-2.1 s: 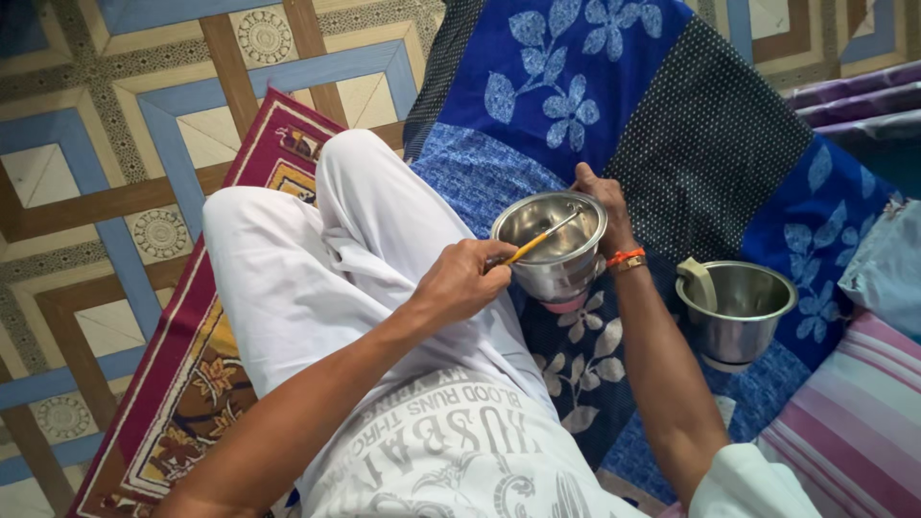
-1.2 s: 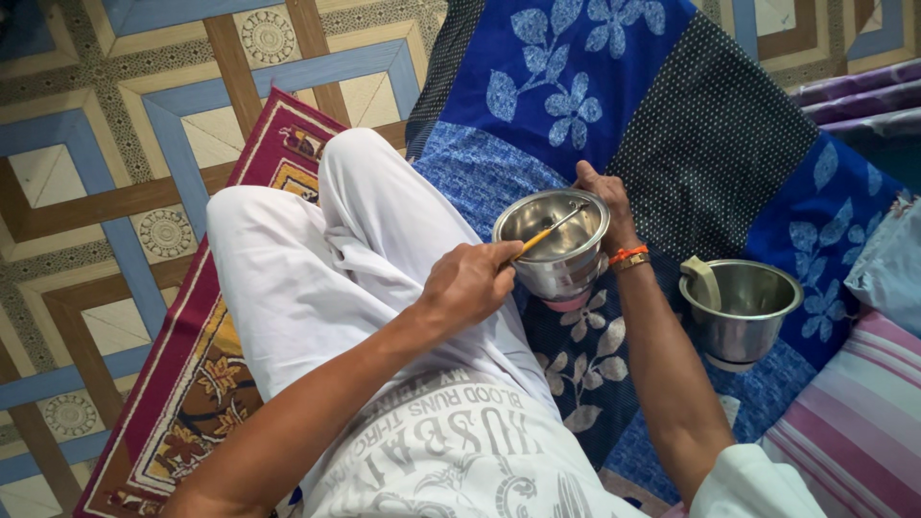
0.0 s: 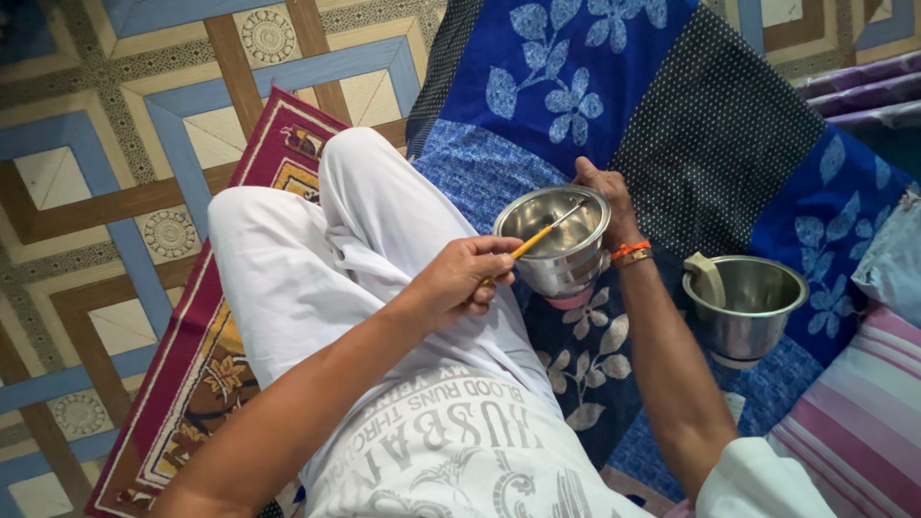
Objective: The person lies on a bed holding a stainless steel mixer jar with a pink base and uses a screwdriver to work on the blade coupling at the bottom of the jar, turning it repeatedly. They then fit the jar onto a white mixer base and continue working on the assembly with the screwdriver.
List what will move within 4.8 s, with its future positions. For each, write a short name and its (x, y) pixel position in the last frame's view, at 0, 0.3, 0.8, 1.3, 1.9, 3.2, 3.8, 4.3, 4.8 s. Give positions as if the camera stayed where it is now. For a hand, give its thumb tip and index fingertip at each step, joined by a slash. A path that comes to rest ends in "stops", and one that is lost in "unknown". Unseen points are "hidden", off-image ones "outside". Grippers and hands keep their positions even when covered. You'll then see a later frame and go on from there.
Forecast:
steel mixer jar with pink handle and base: (555, 245) (558, 234) (563, 224) (563, 230) (548, 251) (573, 253) (570, 249) (562, 250) (560, 256)
yellow screwdriver: (528, 245) (530, 231) (539, 217) (519, 214) (522, 210) (501, 216) (532, 234) (538, 252) (525, 259)
left hand: (507, 259)/(522, 246) (514, 251)/(527, 237) (521, 239)/(528, 220) (499, 244)/(501, 236) (509, 256)/(504, 246) (489, 248)/(486, 236) (497, 271)/(506, 250) (518, 260)/(511, 266) (506, 257)/(504, 264)
right hand: (582, 154)/(568, 193) (580, 148)/(571, 186) (582, 136)/(580, 176) (592, 136)/(574, 176) (608, 165)/(588, 215) (636, 173)/(596, 208) (625, 175)/(589, 202) (617, 176)/(588, 205) (612, 184)/(590, 210)

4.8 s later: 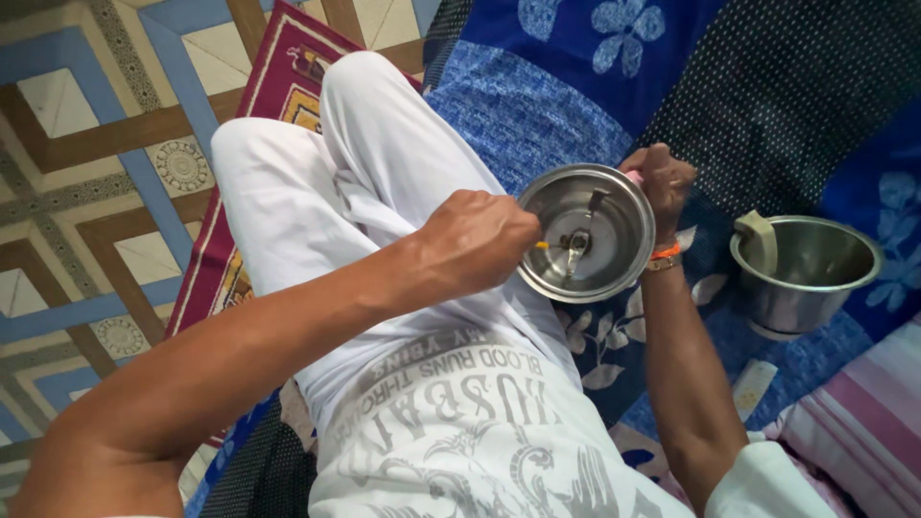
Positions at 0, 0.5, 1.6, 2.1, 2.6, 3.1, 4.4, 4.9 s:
steel mixer jar with pink handle and base: (584, 233) (578, 229) (556, 230) (556, 249) (562, 251) (558, 256) stops
yellow screwdriver: (540, 245) (523, 228) (514, 264) (514, 288) (512, 277) (514, 283) stops
left hand: (517, 242)/(514, 249) (510, 246)/(502, 252) (495, 292)/(494, 289) (494, 300)/(492, 306) (499, 307)/(496, 310) (495, 317)/(492, 316) stops
right hand: (658, 148)/(626, 178) (654, 147)/(621, 180) (656, 173)/(609, 196) (660, 176)/(613, 200) (673, 190)/(628, 210) (670, 200)/(624, 223) (664, 200)/(620, 219) (663, 198)/(614, 217)

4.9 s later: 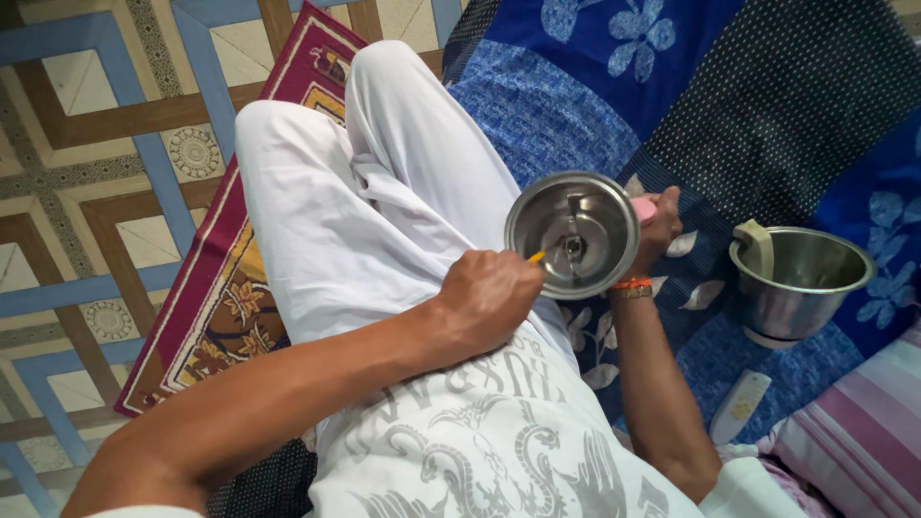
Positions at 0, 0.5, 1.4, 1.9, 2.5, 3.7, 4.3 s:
steel mixer jar with pink handle and base: (574, 236) (573, 239) (576, 236) (588, 269) (580, 258) (592, 262) (600, 267)
yellow screwdriver: (537, 258) (533, 263) (536, 249) (553, 272) (555, 257) (558, 238) (576, 236)
left hand: (519, 285)/(514, 289) (525, 287)/(522, 290) (517, 274)/(515, 278) (526, 277)/(539, 275) (537, 285)/(534, 284) (528, 254)/(531, 251) (545, 243)/(538, 246)
right hand: (686, 183)/(636, 201) (684, 180)/(643, 200) (691, 176)/(649, 202) (675, 178)/(641, 207) (666, 179)/(640, 202) (657, 167)/(630, 196) (651, 166)/(625, 199)

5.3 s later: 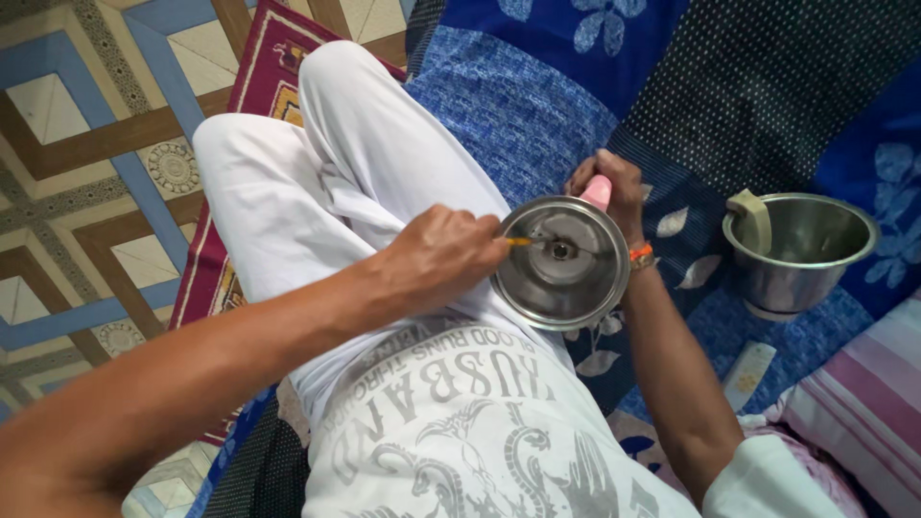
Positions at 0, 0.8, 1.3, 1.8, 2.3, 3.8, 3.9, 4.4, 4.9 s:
steel mixer jar with pink handle and base: (561, 260) (558, 259) (554, 255) (551, 250) (545, 251) stops
yellow screwdriver: (517, 242) (520, 241) (513, 239) (504, 244) (498, 258) (501, 281) (496, 272) (503, 289) (501, 285)
left hand: (487, 251)/(486, 250) (485, 254)/(493, 246) (468, 241)/(477, 248) (466, 253)/(477, 258) (474, 275)/(480, 278) (477, 303)/(476, 302) (475, 298)/(474, 297) (482, 309)/(491, 299) (479, 307)/(476, 308)
right hand: (606, 144)/(582, 180) (604, 145)/(581, 179) (601, 144)/(580, 178) (592, 139)/(569, 171) (591, 143)/(569, 177) (605, 161)/(582, 194) (605, 162)/(581, 196) (607, 164)/(587, 190) (624, 184)/(600, 204)

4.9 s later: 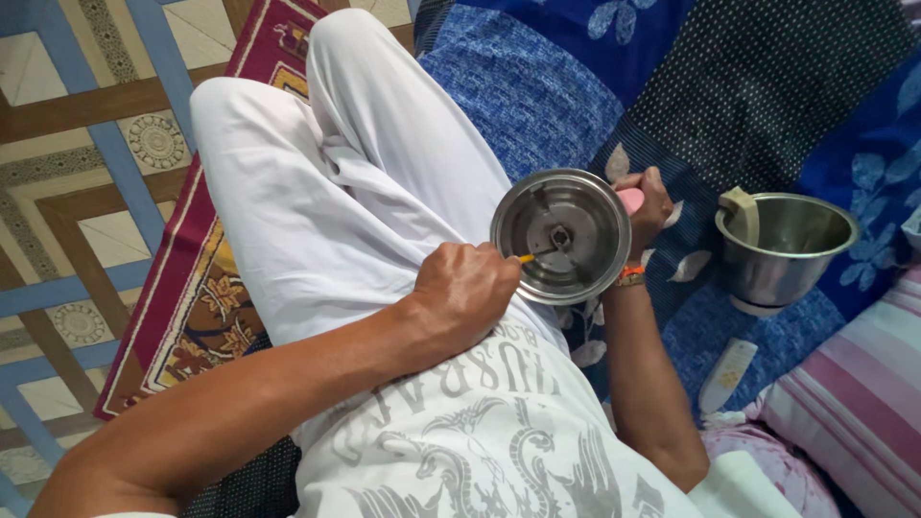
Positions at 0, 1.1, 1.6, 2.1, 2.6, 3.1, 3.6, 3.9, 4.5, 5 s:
steel mixer jar with pink handle and base: (561, 236) (584, 216) (579, 244) (573, 235) (572, 240) (578, 238) (572, 237) (564, 246) stops
yellow screwdriver: (524, 259) (535, 177) (568, 189) (535, 203) (530, 244) (537, 239) (510, 263) (509, 277) (507, 304) (489, 305)
left hand: (500, 280)/(496, 282) (492, 220)/(493, 219) (516, 230)/(518, 225) (510, 239)/(504, 247) (507, 267)/(503, 271) (517, 253)/(513, 256) (507, 257)/(504, 257) (507, 273)/(506, 280) (511, 281)/(510, 283) (497, 283)/(496, 282)
right hand: (650, 162)/(621, 184) (606, 173)/(601, 158) (621, 243)/(631, 204) (624, 226)/(612, 186) (620, 226)/(606, 187) (627, 230)/(614, 195) (626, 229)/(615, 195) (616, 231)/(606, 200) (620, 229)/(607, 204) (616, 241)/(609, 206)

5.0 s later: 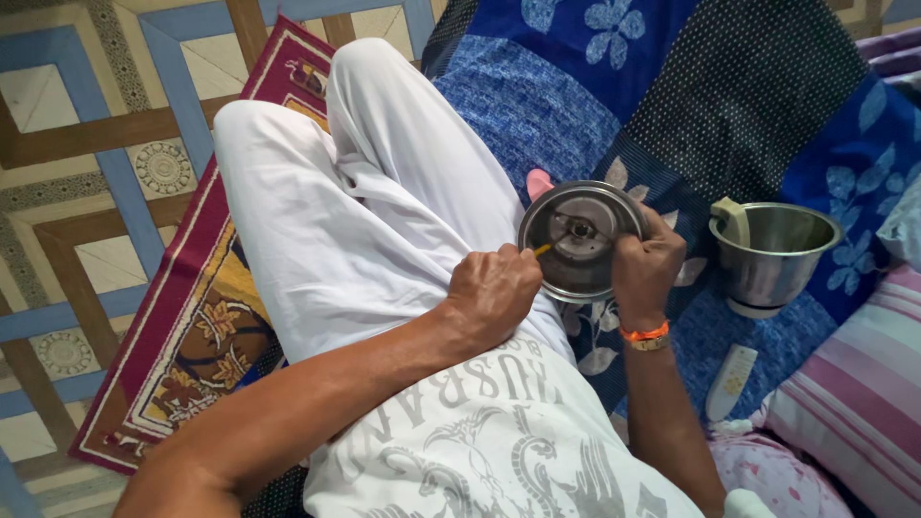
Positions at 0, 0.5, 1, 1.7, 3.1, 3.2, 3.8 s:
steel mixer jar with pink handle and base: (581, 240) (591, 246) (584, 246) (586, 242) outside outside (767, 46)
yellow screwdriver: (541, 250) (561, 225) (554, 246) (566, 228) (656, 168) (673, 162) (673, 162)
left hand: (519, 273)/(517, 273) (536, 252)/(532, 255) (524, 271)/(522, 273) (520, 260)/(523, 254) (612, 199)/(610, 149) (640, 185)/(621, 107) outside
right hand: (629, 232)/(621, 199) (635, 237)/(629, 208) (630, 230)/(623, 198) (630, 240)/(629, 201) (910, 117)/outside (899, 118)/(917, 58) outside

